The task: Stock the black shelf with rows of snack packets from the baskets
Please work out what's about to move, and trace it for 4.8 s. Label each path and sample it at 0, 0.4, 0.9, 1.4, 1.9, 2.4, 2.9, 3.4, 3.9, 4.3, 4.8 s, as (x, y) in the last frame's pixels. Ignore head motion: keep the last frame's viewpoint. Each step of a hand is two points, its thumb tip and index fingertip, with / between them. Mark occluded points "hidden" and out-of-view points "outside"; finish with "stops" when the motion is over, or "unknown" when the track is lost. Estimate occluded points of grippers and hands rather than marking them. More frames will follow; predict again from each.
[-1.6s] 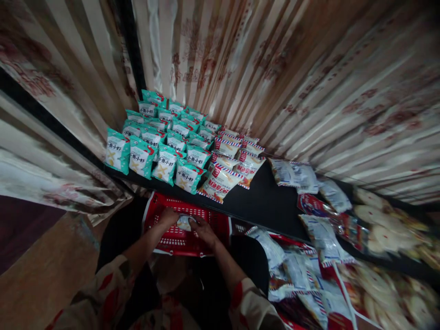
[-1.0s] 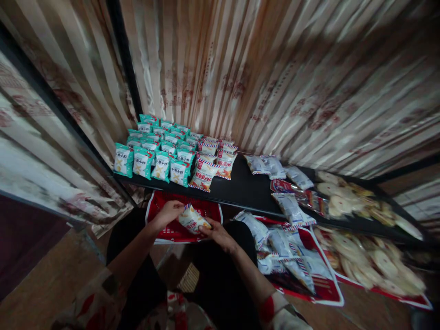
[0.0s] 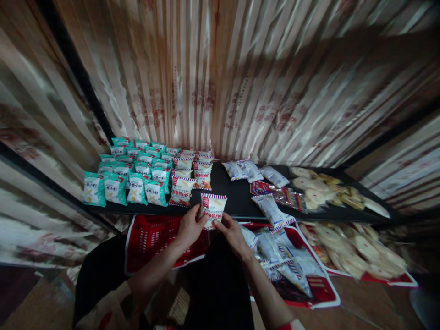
white and red snack packet with striped edges: (212, 210) (213, 186) (205, 179) (205, 180) (201, 181) stops
white and red snack packet with striped edges: (272, 211) (272, 211) (272, 211) (272, 211) (272, 211) (272, 211) (272, 211) (266, 202) (208, 220) (202, 222) (207, 237)
left hand: (205, 217)/(202, 207) (210, 207)/(206, 190) (204, 207)/(209, 192) (189, 211)/(192, 199) (186, 211)/(192, 200) (199, 210)/(205, 198) (199, 208)/(205, 198) (206, 221)/(214, 216) (194, 231)/(194, 219) (195, 229)/(197, 219) (198, 238)/(205, 230)
right hand: (215, 221)/(212, 213) (214, 194)/(212, 189) (208, 186)/(215, 177) (207, 182)/(208, 177) (207, 181)/(210, 175) (217, 161)/(208, 160) (218, 160)/(208, 162) (264, 214)/(268, 199) (209, 224)/(205, 209) (206, 227)/(201, 213) (218, 242)/(221, 218)

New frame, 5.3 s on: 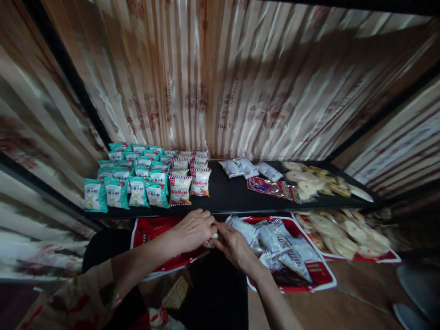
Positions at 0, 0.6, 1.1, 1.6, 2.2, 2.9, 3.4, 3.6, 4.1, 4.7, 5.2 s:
white and red snack packet with striped edges: (212, 237) (208, 194) (204, 190) stops
left hand: (212, 234)/(211, 233) (200, 225)/(206, 214) (199, 219)/(203, 204) (199, 218)/(203, 202) (182, 227)/(187, 211) (185, 214)/(190, 201) (184, 212)/(189, 200) (184, 213)/(190, 201) (167, 229)/(172, 212) (157, 224)/(160, 206) (155, 221)/(162, 203)
right hand: (213, 239)/(208, 225) (210, 200)/(211, 195) (207, 197)/(211, 188) (205, 199)/(210, 188) (203, 197)/(209, 187) (205, 199)/(209, 193) (204, 200)/(206, 195) (204, 200)/(206, 195) (204, 209)/(206, 198) (183, 211)/(177, 199) (181, 210)/(176, 201)

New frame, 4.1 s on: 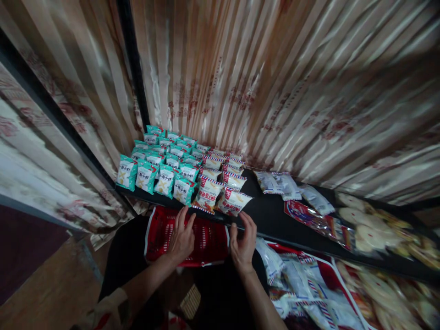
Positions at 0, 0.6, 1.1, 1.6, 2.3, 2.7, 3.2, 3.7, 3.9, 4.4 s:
white and red snack packet with striped edges: (267, 182) (267, 182) (267, 182) (267, 182) (267, 182) (267, 182) (267, 182) (267, 182) (268, 179) (267, 195)
left hand: (188, 229)/(196, 213) (178, 220)/(185, 203) (177, 216)/(188, 201) (178, 216)/(189, 202) (172, 230)/(179, 215) (185, 240)/(195, 232) (220, 230)/(228, 218) (232, 245)/(240, 239) (237, 252)/(245, 245) (259, 247)/(266, 240)
right hand: (233, 224)/(238, 212) (208, 217)/(205, 202) (206, 214)/(201, 203) (205, 214)/(200, 202) (198, 233)/(191, 221) (218, 239)/(213, 230) (237, 223)/(239, 209) (269, 196)/(271, 186) (266, 193)/(271, 181) (279, 209)/(277, 198)

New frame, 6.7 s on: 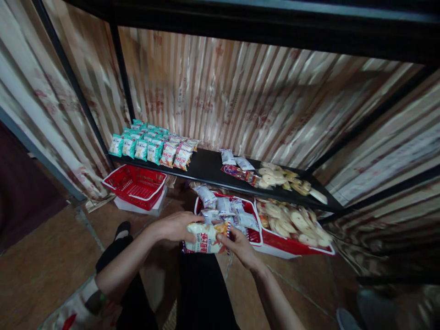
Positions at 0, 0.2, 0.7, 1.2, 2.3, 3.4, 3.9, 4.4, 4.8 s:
white and red snack packet with striped edges: (206, 237) (228, 224) (245, 223) (226, 181) (211, 144) (206, 140) stops
white and red snack packet with striped edges: (228, 157) (228, 157) (228, 157) (228, 157) (228, 157) (228, 154) (221, 152) (212, 160) (208, 157)
left hand: (194, 240)/(206, 225) (214, 210)/(208, 190) (241, 215)/(234, 207) (222, 182)/(220, 173) (210, 154)/(210, 152) (208, 153)/(208, 153) (212, 154)/(212, 155) (209, 162)/(207, 161) (205, 159)/(202, 156)
right hand: (219, 236)/(215, 225) (238, 228)/(233, 224) (251, 232)/(248, 228) (228, 190)/(225, 189) (212, 150)/(211, 154) (224, 158)/(229, 152) (223, 150)/(223, 149) (214, 157)/(212, 160) (209, 157)/(209, 159)

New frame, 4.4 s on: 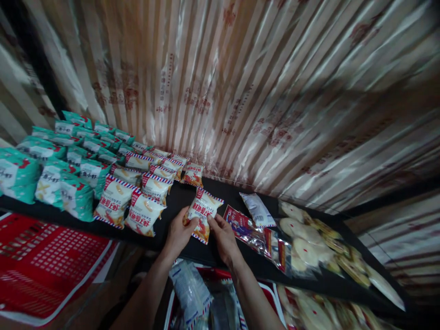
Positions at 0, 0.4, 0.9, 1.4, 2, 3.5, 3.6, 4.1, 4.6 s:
white and red snack packet with striped edges: (203, 214) (196, 203) (193, 182) (191, 181) (192, 183) (191, 179) stops
white and red snack packet with striped edges: (257, 210) (257, 210) (257, 210) (257, 210) (257, 210) (202, 226) (199, 225) (194, 201) (190, 198)
left hand: (196, 219)/(194, 210) (189, 208)/(184, 198) (187, 200)/(188, 187) (185, 199)/(189, 189) (190, 203)/(192, 192) (192, 233)/(188, 217) (189, 231)/(186, 215) (188, 215)/(181, 198) (184, 211)/(180, 194)
right hand: (209, 217)/(204, 213) (199, 210)/(198, 207) (195, 189)/(195, 187) (199, 186)/(204, 182) (226, 200)/(230, 192) (210, 238)/(206, 228) (206, 237)/(204, 226) (194, 211)/(195, 204) (191, 210)/(197, 203)

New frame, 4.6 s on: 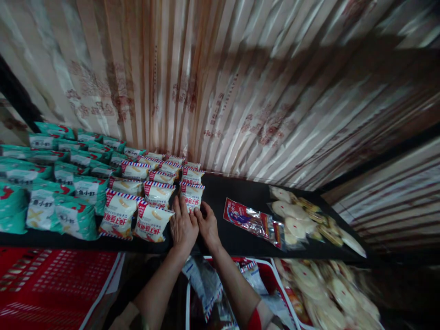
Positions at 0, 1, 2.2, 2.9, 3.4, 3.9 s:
white and red snack packet with striped edges: (203, 280) (196, 271) (220, 277) (218, 283) (198, 221) (190, 213)
left hand: (190, 212)/(183, 196) (204, 321)/(202, 292) (218, 313)/(212, 281) (214, 308)/(231, 289) (186, 278)/(197, 249) (180, 261)/(187, 236)
right hand: (196, 210)/(199, 202) (209, 315)/(211, 284) (238, 329)/(227, 307) (218, 297)/(215, 275) (200, 245)/(199, 235) unknown

